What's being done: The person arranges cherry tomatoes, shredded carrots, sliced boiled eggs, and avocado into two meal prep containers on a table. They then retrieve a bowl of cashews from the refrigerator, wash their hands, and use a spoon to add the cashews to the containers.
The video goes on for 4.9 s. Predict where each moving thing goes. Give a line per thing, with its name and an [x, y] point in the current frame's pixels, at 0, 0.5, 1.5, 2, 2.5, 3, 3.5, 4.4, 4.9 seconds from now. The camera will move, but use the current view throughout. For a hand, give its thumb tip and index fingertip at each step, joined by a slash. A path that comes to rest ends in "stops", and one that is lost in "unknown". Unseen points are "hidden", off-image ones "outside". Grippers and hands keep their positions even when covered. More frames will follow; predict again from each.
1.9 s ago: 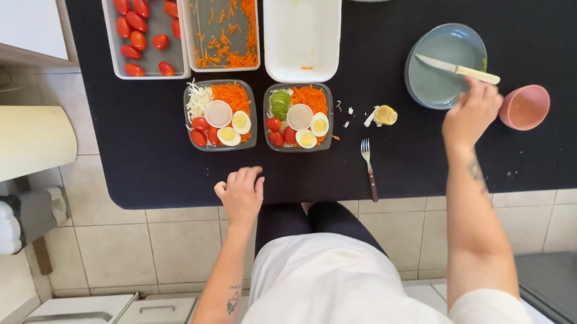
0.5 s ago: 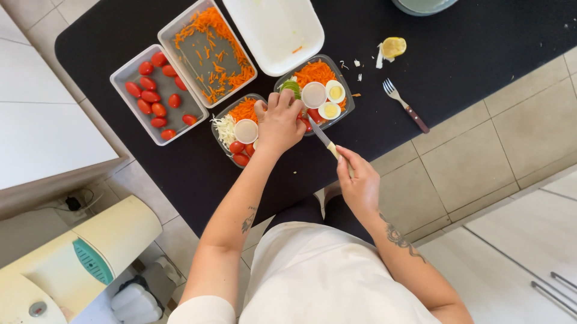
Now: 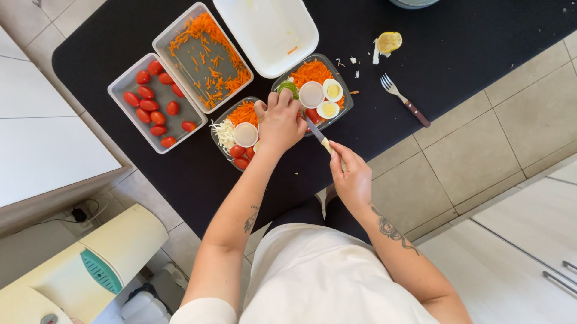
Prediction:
knife with cream handle: [324, 140] [326, 139] [332, 157] [343, 151] [363, 150] [368, 146] [371, 145] [362, 149] [337, 144]
left hand: [297, 122]/[295, 114] [297, 116]/[296, 113] [298, 140]/[295, 140] [302, 116]/[298, 112] [302, 115]/[299, 113] [302, 115]/[298, 115] [300, 114]/[296, 114] [272, 154]/[269, 150] [280, 125]/[276, 121]
right hand: [333, 152]/[330, 143] [337, 149]/[332, 140] [349, 174]/[344, 162] [361, 167]/[355, 157] [380, 166]/[374, 158] [385, 162]/[380, 154] [389, 162]/[385, 153] [375, 163]/[373, 153] [355, 152]/[355, 144]

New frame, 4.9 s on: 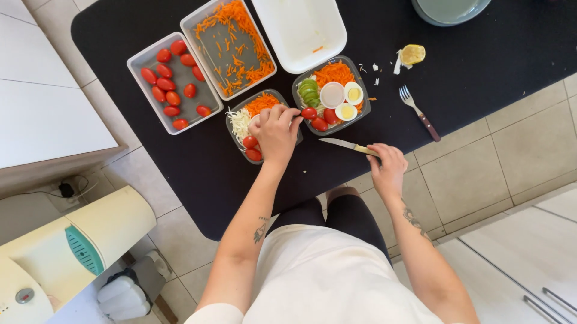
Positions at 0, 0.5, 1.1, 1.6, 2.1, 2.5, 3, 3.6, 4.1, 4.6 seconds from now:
left hand: [299, 120]/[297, 115] [305, 118]/[305, 109] [310, 116]/[308, 108] [310, 112]/[311, 111] [305, 101]/[303, 99] [310, 98]/[308, 95] [313, 111]/[312, 110] [295, 129]/[287, 122] [296, 125]/[297, 118] [346, 183]/[346, 174]
right hand: [368, 156]/[369, 148] [331, 132]/[334, 124] [324, 126]/[330, 117] [321, 127]/[331, 114] [324, 127]/[330, 115] [321, 126]/[328, 114] [321, 127]/[331, 113] [326, 145]/[330, 142] [318, 149]/[314, 142] [372, 196]/[368, 184]

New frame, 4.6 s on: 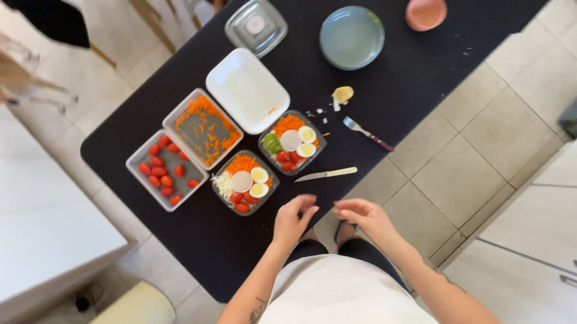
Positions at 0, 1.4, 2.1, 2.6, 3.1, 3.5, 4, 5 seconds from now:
left hand: [319, 208]/[316, 201] outside outside outside outside outside outside outside
right hand: [340, 212]/[336, 203] outside outside outside outside outside outside [426, 281]/[409, 265]

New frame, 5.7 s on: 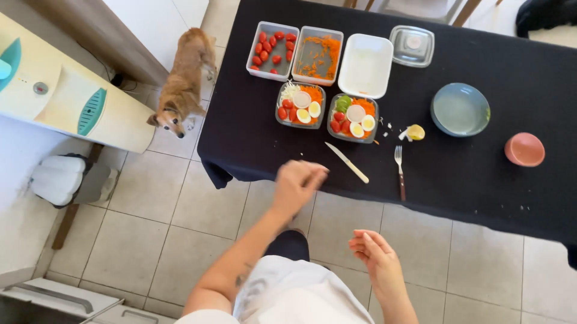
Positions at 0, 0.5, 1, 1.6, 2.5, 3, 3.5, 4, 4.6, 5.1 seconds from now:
left hand: [323, 174]/[326, 173] [286, 89]/[297, 83] [289, 94]/[291, 94] [292, 83]/[290, 81] [495, 228]/[493, 226] outside outside outside outside outside
right hand: [365, 237]/[355, 234] [352, 167]/[344, 168] [343, 148]/[337, 150] [361, 160]/[352, 166] [541, 306]/[528, 305] outside outside unknown

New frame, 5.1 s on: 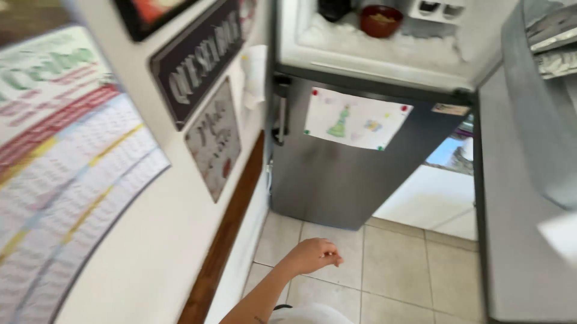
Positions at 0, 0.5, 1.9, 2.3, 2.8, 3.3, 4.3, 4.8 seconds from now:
gray freezer door: [532, 171] hidden [543, 38] [543, 38] outside outside hidden hidden
brown bowl of cashews: [380, 21] [380, 21] [438, 51] [428, 95] [431, 208] [414, 259] outside outside
left hand: [341, 258]/[335, 267] [354, 255]/[352, 258] [386, 90]/[406, 97] [400, 104]/[406, 104] [406, 209]/[410, 218] [354, 253]/[355, 258] [561, 244]/[559, 250] outside

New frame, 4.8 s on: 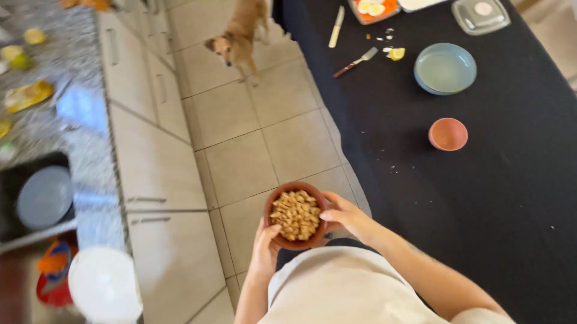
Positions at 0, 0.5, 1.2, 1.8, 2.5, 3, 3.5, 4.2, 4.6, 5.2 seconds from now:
brown bowl of cashews: [296, 216] [267, 76] [183, 23] outside [354, 84] [388, 85] hidden hidden hidden hidden
metal spoon: hidden [64, 101] [64, 101] [64, 101] [64, 101] [64, 101] [64, 101] [64, 101] [59, 98] outside
left hand: [280, 235]/[281, 215] [239, 75]/[246, 74] [145, 19]/[159, 31] outside [204, 0]/[213, 8] [216, 8]/[222, 13] [118, 57]/[127, 63] [56, 110]/[64, 114] outside outside
right hand: [321, 215]/[313, 195] [294, 90]/[293, 79] [214, 26]/[211, 23] [168, 4]/outside [345, 103]/[358, 109] [351, 91]/[338, 111] [187, 25]/[191, 26] [72, 94]/[53, 85] [62, 87]/[62, 82] outside

